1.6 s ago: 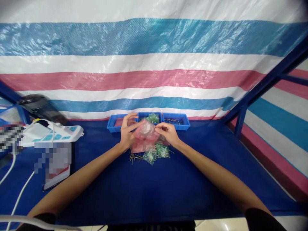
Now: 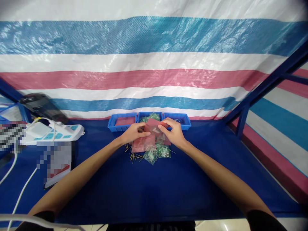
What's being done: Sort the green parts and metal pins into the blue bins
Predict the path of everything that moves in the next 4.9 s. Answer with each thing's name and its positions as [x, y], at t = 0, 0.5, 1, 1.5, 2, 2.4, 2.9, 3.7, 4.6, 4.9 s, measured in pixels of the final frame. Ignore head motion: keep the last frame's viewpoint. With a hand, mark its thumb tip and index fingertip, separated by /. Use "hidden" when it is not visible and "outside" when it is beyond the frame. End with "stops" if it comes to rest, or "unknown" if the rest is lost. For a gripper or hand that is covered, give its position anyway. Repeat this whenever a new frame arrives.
pink translucent plastic bag: [153, 127] [155, 123] [152, 126] [125, 114] [127, 120] [128, 120] [125, 121] stops
left hand: [151, 134]/[153, 129] [149, 132]/[150, 129] [147, 126]/[147, 123] [120, 111]/[118, 103] [124, 117]/[123, 111] [129, 122]/[126, 124] [150, 132]/[149, 134] [147, 129]/[149, 129] [153, 137]/[155, 137] [153, 139]/[155, 139]
right hand: [159, 125]/[159, 127] [161, 123]/[161, 126] [157, 131]/[159, 132] [160, 126]/[157, 126] [159, 128]/[156, 129] [159, 133]/[156, 132] [156, 135]/[151, 134] [157, 133]/[153, 131] [160, 132]/[161, 133] [161, 132]/[161, 134]

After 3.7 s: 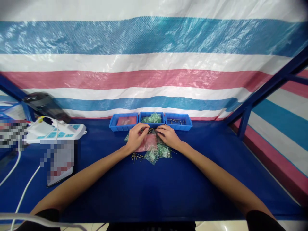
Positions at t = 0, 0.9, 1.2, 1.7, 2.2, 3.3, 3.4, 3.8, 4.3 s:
left hand: [148, 128]/[150, 128] [154, 136]/[156, 136] [154, 138]/[156, 139] [153, 135]/[151, 132] [153, 132]/[151, 129] [153, 133]/[153, 138] [154, 133]/[154, 136] [153, 132]/[152, 138] [153, 133]/[155, 134]
right hand: [158, 133]/[154, 131] [161, 132]/[161, 132] [162, 131]/[162, 133] [162, 128]/[161, 129] [160, 130]/[158, 131] [158, 132]/[157, 134] [158, 132]/[156, 134] [157, 133]/[155, 134] [156, 134]/[155, 136]

